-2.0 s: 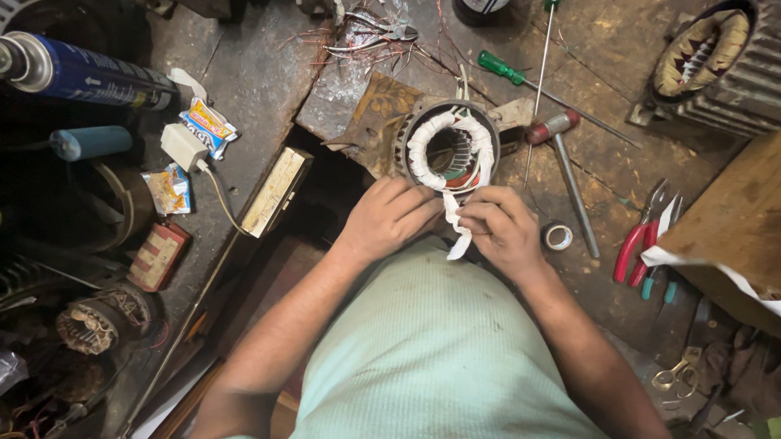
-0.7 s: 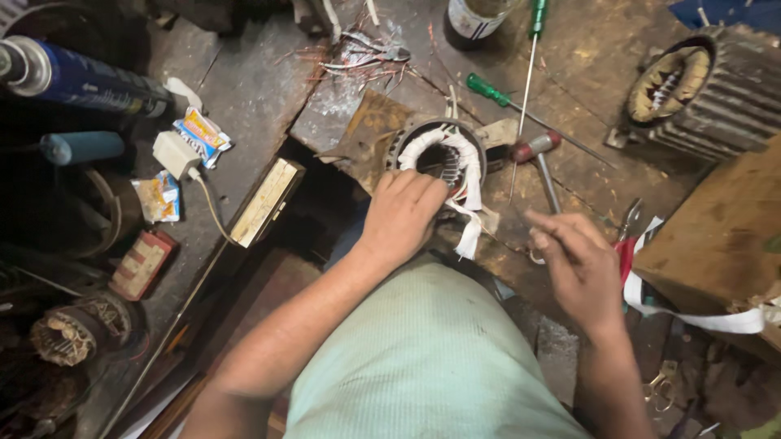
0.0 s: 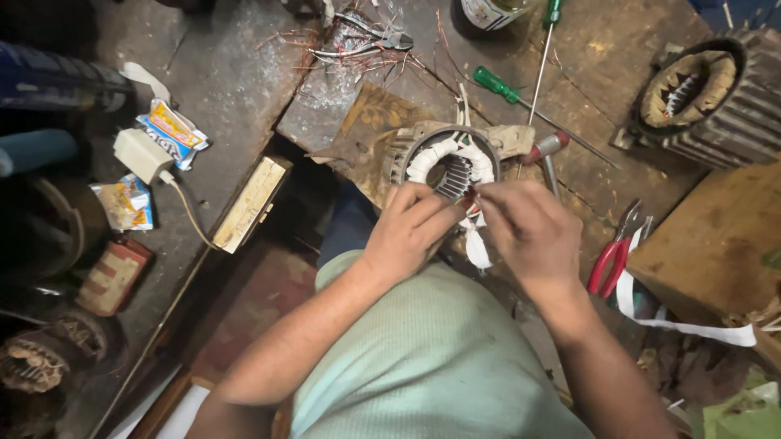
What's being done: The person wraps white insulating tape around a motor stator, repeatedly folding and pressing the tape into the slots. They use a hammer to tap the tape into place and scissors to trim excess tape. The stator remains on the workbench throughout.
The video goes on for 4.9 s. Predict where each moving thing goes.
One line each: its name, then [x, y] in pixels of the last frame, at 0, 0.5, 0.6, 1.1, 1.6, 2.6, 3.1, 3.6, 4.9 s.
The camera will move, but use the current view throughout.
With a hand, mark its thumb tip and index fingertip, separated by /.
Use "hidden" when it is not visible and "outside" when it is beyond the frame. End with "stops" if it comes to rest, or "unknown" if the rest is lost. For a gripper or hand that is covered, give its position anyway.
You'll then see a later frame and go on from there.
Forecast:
motor stator with white-taped windings: [447, 168] [449, 177] [448, 177] [449, 182] [450, 185] [450, 170] [445, 165] [447, 160] [441, 155]
short white tape strip: [475, 244] [495, 263] [489, 250] [491, 261] [487, 267] [488, 197] [476, 198] [473, 185] [453, 206]
thin copper wire needle: [506, 222] [497, 229] [492, 226] [490, 226] [485, 206] hidden hidden hidden hidden
left hand: [450, 230]/[465, 208] [461, 251]/[468, 230] [461, 254]/[469, 234] [461, 264]/[474, 252] [466, 256]/[461, 277] [442, 204]/[448, 192] [448, 169]/[439, 146] [456, 185]/[437, 173] [433, 180]/[432, 171]
right hand: [476, 203]/[480, 185] [514, 237]/[530, 228] [501, 232]/[519, 228] [507, 231]/[518, 221] [504, 220]/[498, 203] [481, 228]/[500, 219] [452, 249]/[460, 245] [466, 246]/[478, 232] [442, 208]/[436, 199]

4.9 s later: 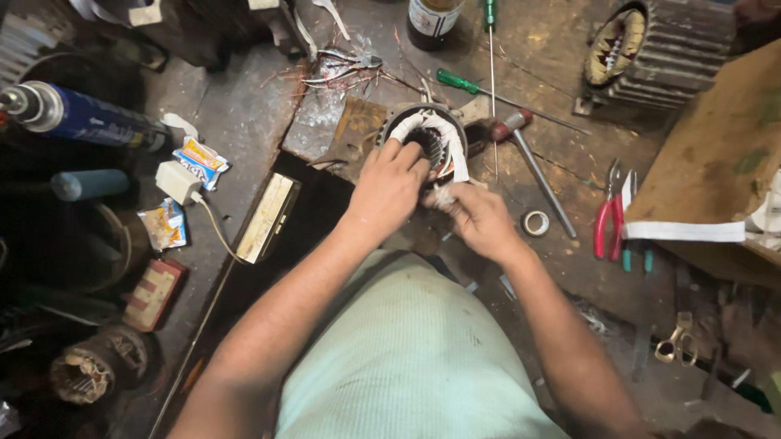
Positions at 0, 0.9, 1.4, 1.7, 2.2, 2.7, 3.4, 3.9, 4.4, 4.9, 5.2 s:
red-headed hammer with metal handle: [532, 165] [532, 165] [523, 140] [541, 167] [517, 248] [524, 133] [484, 164] [537, 140] [532, 156] stops
short white tape strip: [444, 193] [434, 222] [432, 192] [438, 195] [445, 203] [448, 208] [444, 214] [420, 208] [422, 211] stops
left hand: [425, 177]/[422, 171] [440, 194]/[446, 202] [435, 205]/[427, 205] [450, 208]/[432, 216] [454, 222]/[443, 224] [456, 231]/[445, 233] [448, 236]/[433, 242] [429, 240]/[413, 236] [417, 218]/[407, 196] [469, 286]/[461, 256] [449, 259]/[432, 247]
right hand: [436, 197]/[428, 189] [445, 233]/[435, 221] [505, 139]/[519, 114] [539, 183]/[540, 150] [543, 247]/[535, 241] [536, 180]/[526, 146] [536, 197]/[509, 166] [541, 156]/[539, 123] [507, 187]/[516, 158] [486, 248]/[498, 227] [467, 253]/[471, 237]

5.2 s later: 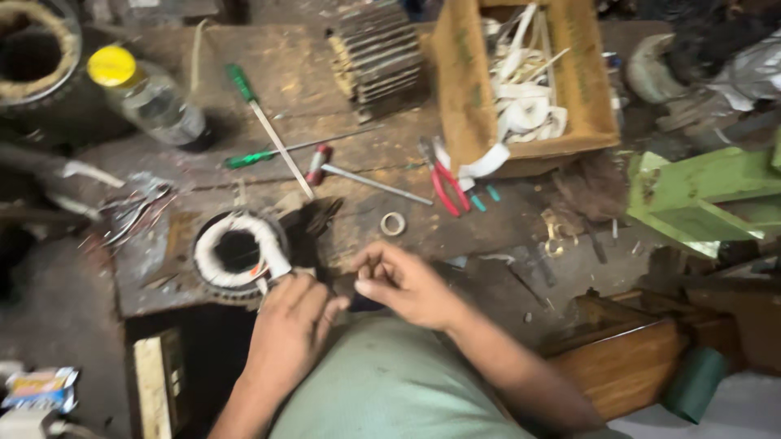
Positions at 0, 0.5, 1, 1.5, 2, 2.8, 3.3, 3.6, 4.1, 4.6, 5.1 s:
long white tape strip: hidden hidden hidden hidden [505, 50] [520, 43] [591, 13] [653, 24] [500, 241] [417, 302] [377, 317]
thin copper wire needle: hidden [371, 274] hidden hidden hidden hidden hidden hidden hidden hidden [391, 326]
left hand: [343, 304]/[324, 304] [290, 311]/[287, 300] [350, 309]/[331, 326] [349, 290]/[340, 286] [362, 285]/[356, 287] [472, 200]/[456, 191] [470, 192]/[451, 186] [593, 137]/[568, 42] [384, 278]/[368, 262] outside [272, 330]/[276, 318]
right hand: [360, 285]/[354, 270] [389, 274]/[382, 270] [397, 313]/[388, 303] [542, 117]/[554, 107] [568, 3]/outside [532, 38]/[533, 16] outside outside outside [661, 185]/[648, 189] [440, 286]/[404, 267]

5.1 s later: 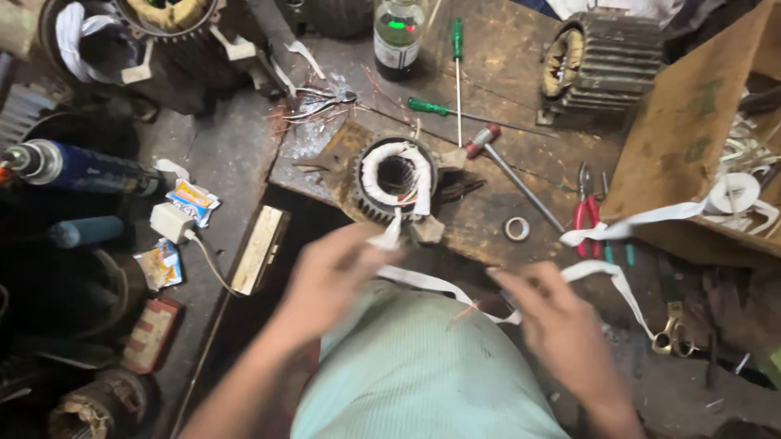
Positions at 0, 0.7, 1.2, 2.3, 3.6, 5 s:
long white tape strip: [470, 299] [403, 261] [469, 241] [475, 255] [551, 249] hidden
thin copper wire needle: [463, 316] [449, 257] [491, 256] [481, 243] [446, 258] [448, 221]
left hand: [381, 255]/[383, 248] [415, 268]/[399, 271] [482, 260]/[473, 249] [485, 273]/[485, 256] [448, 268]/[440, 274] [422, 266]/[408, 221]
right hand: [528, 310]/[505, 273] [509, 283]/[512, 274] [493, 267]/[494, 263] [495, 261]/[494, 245] [478, 254]/[460, 234] [470, 229]/[454, 210]

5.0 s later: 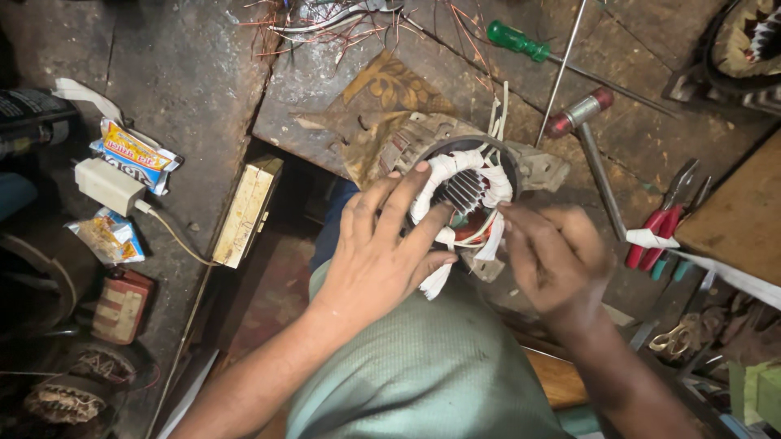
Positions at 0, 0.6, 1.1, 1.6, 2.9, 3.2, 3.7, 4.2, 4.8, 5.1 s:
motor stator with white-taped windings: [454, 187] [461, 186] [458, 184] [458, 186] [454, 183] [454, 183] [442, 144] [457, 174] [457, 200] [457, 200]
long white tape strip: hidden hidden hidden hidden hidden [355, 277] [318, 206] [516, 238] [507, 236] [502, 288]
thin copper wire needle: [494, 211] [485, 216] [500, 186] [479, 216] hidden [292, 427] hidden hidden hidden hidden
left hand: [449, 261]/[445, 208] [453, 254]/[450, 200] [460, 252]/[437, 210] [456, 258]/[444, 226] [379, 227]/[393, 213] [396, 193]/[406, 182] [253, 288]/[251, 281] [456, 180]/[444, 158] [499, 86]/[516, 101] [420, 178]/[402, 167]
right hand: [518, 224]/[509, 205] [509, 218]/[499, 205] [523, 201]/[517, 183] [508, 226]/[498, 207] [422, 262]/[413, 264] [382, 421]/[360, 420] [451, 185]/[432, 160] [546, 302]/[537, 282] [530, 308]/[533, 289] [575, 364]/[564, 343]

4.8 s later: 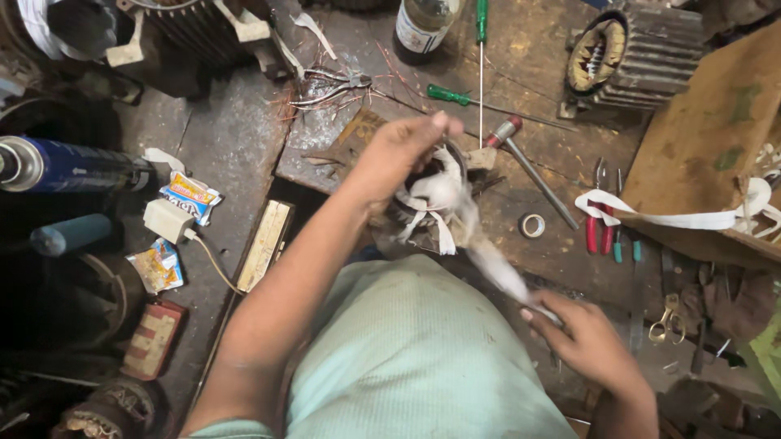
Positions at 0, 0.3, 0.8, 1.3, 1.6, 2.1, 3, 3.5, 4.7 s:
motor stator with white-taped windings: [430, 183] [430, 183] [430, 183] [430, 183] [430, 183] [430, 183] [419, 171] stops
long white tape strip: [488, 256] [499, 310] [531, 202] [477, 152] [449, 204] [466, 180] [457, 158] [454, 151] [448, 165]
left hand: [442, 122]/[459, 135] [401, 194]/[387, 192] [414, 240]/[411, 240] [353, 301]/[352, 301] [327, 335]/[322, 333] [413, 231]/[404, 215] [430, 217]/[406, 194] [424, 218]/[406, 198] [397, 260]/[394, 250]
right hand: [525, 316]/[524, 301] [585, 366]/[570, 351] [706, 269]/[641, 223] [556, 122]/[526, 117] [484, 218]/[465, 221] [506, 186]/[490, 198] [499, 155]/[476, 147] [497, 164]/[473, 148] [491, 127]/[481, 140]

